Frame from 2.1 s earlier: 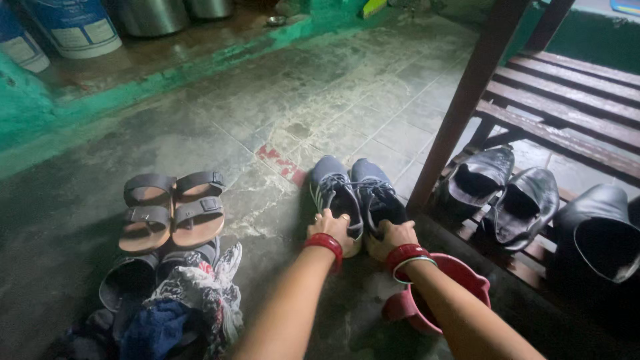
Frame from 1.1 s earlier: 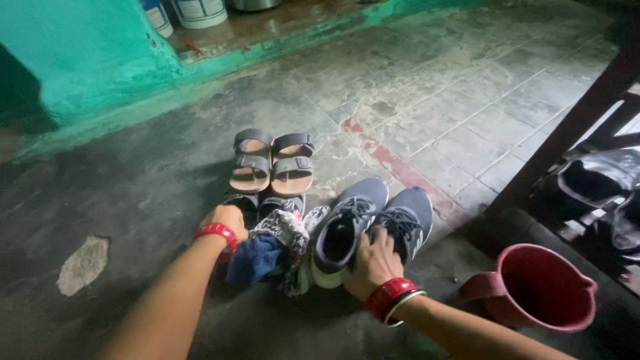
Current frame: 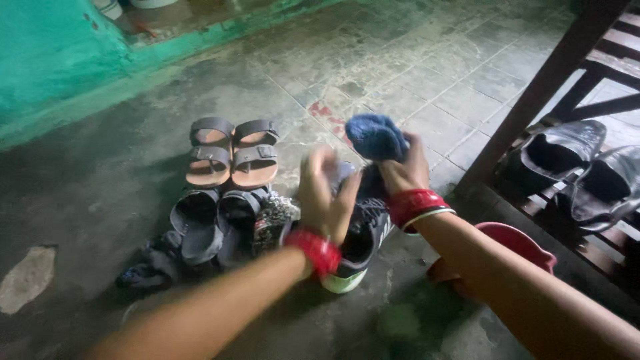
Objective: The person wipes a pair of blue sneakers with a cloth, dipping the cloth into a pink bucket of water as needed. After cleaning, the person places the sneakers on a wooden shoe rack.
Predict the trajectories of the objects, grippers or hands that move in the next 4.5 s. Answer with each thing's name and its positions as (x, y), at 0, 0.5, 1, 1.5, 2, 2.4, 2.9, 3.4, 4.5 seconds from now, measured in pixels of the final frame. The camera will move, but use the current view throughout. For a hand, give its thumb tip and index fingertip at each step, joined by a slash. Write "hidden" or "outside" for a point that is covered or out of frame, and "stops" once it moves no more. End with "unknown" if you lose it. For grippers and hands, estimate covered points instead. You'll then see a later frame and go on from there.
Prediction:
blue sneaker with white stripes: (362, 230) (362, 225) (366, 217) (359, 215) (349, 201) (350, 202) (355, 200) (352, 207) (355, 191)
blue cloth: (376, 138) (436, 177) (442, 178) (396, 186) (380, 184) (388, 185) (395, 183) (341, 171) (370, 164)
left hand: (357, 172)/(336, 154) (360, 289)/(330, 260) (373, 249)/(333, 229) (329, 212)/(335, 219) (328, 191)/(330, 202) (325, 194)/(329, 206) (330, 195)/(326, 209) (342, 192)/(346, 198) (353, 191)/(329, 194)
right hand: (385, 159)/(401, 136) (434, 182)/(448, 182) (443, 176)/(468, 158) (402, 204)/(397, 182) (409, 209)/(386, 189) (405, 204)/(390, 188) (416, 214)/(396, 190) (359, 197)/(343, 175) (391, 195)/(376, 166)

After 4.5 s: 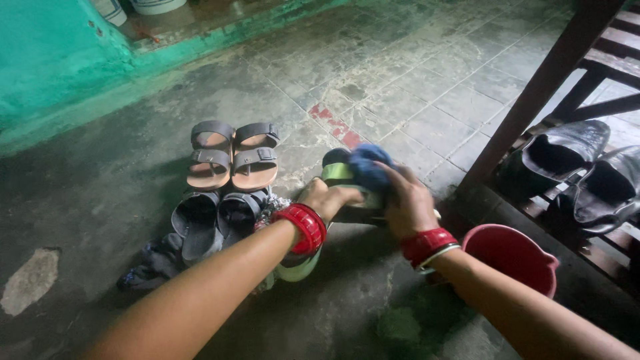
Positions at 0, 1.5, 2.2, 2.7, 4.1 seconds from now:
blue sneaker with white stripes: (358, 192) (394, 180) (412, 191) (397, 180) (388, 177)
blue cloth: (370, 166) (415, 134) (406, 128) (411, 118) (392, 113)
left hand: (356, 192)/(332, 195) (388, 170)/(362, 120) (410, 197)/(390, 137) (395, 165)/(370, 128) (382, 157)/(360, 125)
right hand: (395, 197)/(379, 166) (417, 161)/(404, 131) (406, 128)/(400, 132) (410, 137)/(405, 107) (398, 144)/(392, 111)

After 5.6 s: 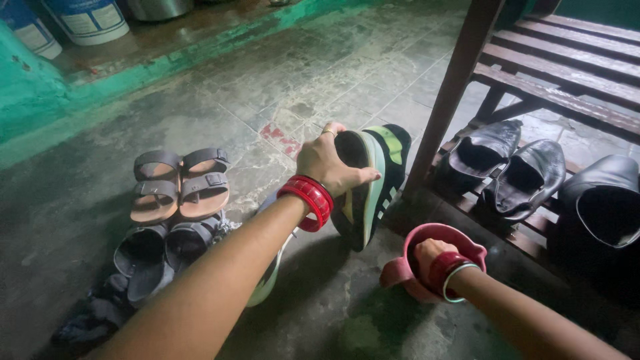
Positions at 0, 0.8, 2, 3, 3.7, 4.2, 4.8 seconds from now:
blue sneaker with white stripes: (372, 185) (363, 181) (348, 190) (373, 204) (320, 197) (302, 198) (286, 198)
blue cloth: hidden (449, 255) (360, 134) (369, 145) (357, 207) (323, 179) (316, 186)
left hand: (376, 174)/(342, 131) (365, 167)/(329, 134) (351, 169)/(331, 145) (342, 213)/(352, 148) (334, 163)/(291, 128) (303, 166)/(268, 143) (269, 161)/(224, 172)
right hand: (419, 272)/(422, 267) (444, 251)/(448, 240) (360, 144)/(350, 124) (366, 151)/(365, 136) (354, 200)/(361, 191) (335, 199)/(330, 176) (324, 206)/(320, 185)

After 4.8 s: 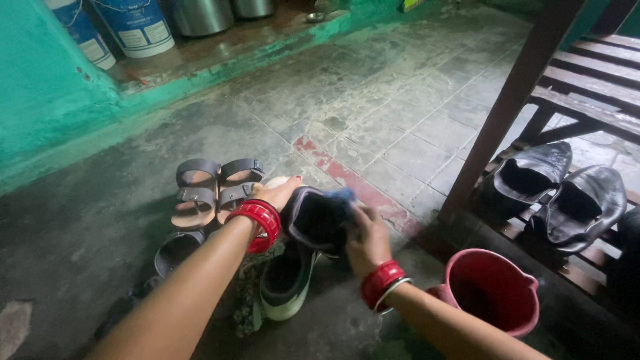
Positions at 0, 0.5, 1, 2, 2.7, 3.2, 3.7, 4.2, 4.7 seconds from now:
blue sneaker with white stripes: (315, 216) (329, 227) (342, 215) (325, 243) (317, 246) (313, 243) (318, 244) (313, 236) (314, 236)
blue cloth: (346, 205) (374, 251) (377, 234) hidden (385, 256) (351, 241) (363, 261) (349, 239) (360, 247)
left hand: (300, 179)/(255, 186) (306, 188)/(278, 201) (325, 232)/(300, 167) (321, 237)/(280, 220) (307, 237)/(266, 214) (305, 234)/(274, 219) (302, 226)/(272, 225) (305, 221)/(268, 223) (307, 218)/(270, 226)
right hand: (354, 227)/(350, 205) (377, 246)/(376, 244) (379, 226)/(375, 224) (364, 273)/(351, 228) (363, 278)/(338, 234) (353, 253)/(356, 220) (378, 273)/(369, 238) (355, 237)/(349, 218) (370, 269)/(364, 237)

